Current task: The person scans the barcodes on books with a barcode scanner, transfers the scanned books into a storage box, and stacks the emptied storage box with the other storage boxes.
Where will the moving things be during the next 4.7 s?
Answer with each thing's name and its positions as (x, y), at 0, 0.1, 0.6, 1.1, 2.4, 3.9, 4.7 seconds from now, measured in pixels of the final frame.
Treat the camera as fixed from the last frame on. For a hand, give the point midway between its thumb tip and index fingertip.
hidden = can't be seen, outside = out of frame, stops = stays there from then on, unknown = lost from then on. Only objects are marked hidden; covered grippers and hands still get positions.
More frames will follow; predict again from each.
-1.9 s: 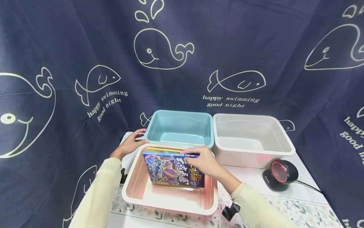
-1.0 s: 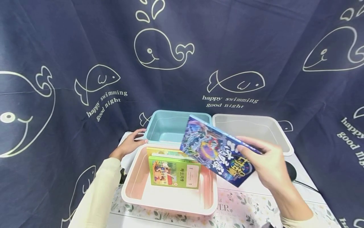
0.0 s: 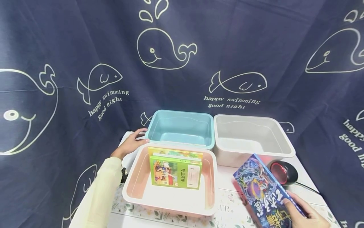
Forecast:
dark blue illustrated book: (266, 195) (266, 198) (267, 201) (270, 187) (217, 127) (187, 130) (188, 128)
right hand: (290, 193) (289, 196) (288, 200) (297, 187) (236, 119) (200, 122) (199, 119)

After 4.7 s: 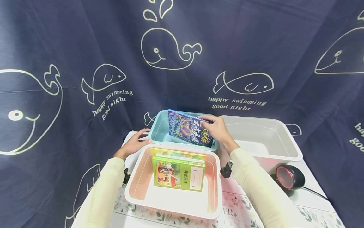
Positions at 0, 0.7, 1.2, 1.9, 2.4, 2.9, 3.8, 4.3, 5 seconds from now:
dark blue illustrated book: (191, 129) (187, 139) (187, 141) stops
right hand: (203, 120) (200, 135) (201, 140) (201, 144) (201, 141) (201, 136) (198, 161) (194, 164) (191, 167)

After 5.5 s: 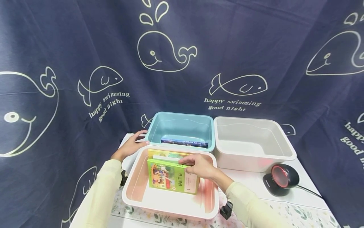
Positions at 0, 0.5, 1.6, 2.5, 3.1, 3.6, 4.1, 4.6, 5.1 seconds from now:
green book: (172, 176) (169, 178) (168, 179) (173, 175) (183, 163) (200, 153) (237, 163) (258, 181) (265, 194)
right hand: (185, 168) (181, 168) (176, 171) (184, 165) (196, 154) (220, 148) (259, 160) (284, 182) (286, 194)

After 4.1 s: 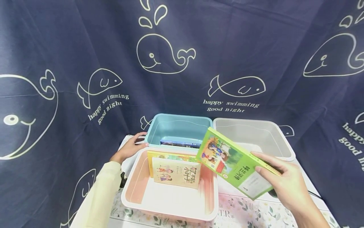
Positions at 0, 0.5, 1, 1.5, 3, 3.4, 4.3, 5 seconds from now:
green book: (235, 163) (257, 182) (264, 195) (265, 202) (250, 152) (232, 138) (197, 116) (193, 115)
right hand: (257, 161) (283, 182) (285, 194) (286, 202) (272, 149) (251, 132) (213, 110) (207, 111)

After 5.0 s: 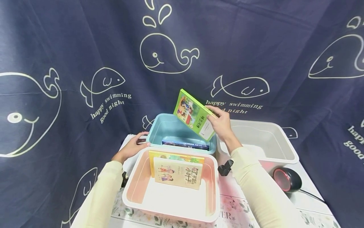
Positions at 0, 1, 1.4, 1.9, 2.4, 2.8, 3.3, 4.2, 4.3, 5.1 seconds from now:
green book: (196, 115) (194, 129) (188, 136) (183, 138) (183, 139) (184, 140) stops
right hand: (210, 111) (205, 125) (199, 132) (196, 137) (195, 140) (198, 142) (198, 144) stops

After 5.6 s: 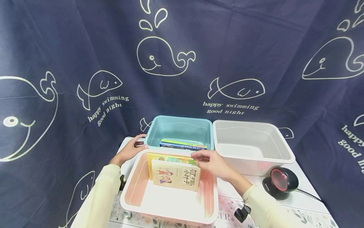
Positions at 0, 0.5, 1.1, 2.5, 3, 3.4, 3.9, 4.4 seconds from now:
cream book: (176, 175) (176, 175) (176, 175) (172, 176) (172, 178) (175, 178) (175, 167) (194, 157)
right hand: (197, 161) (195, 166) (193, 167) (185, 172) (183, 174) (184, 171) (190, 159) (210, 150)

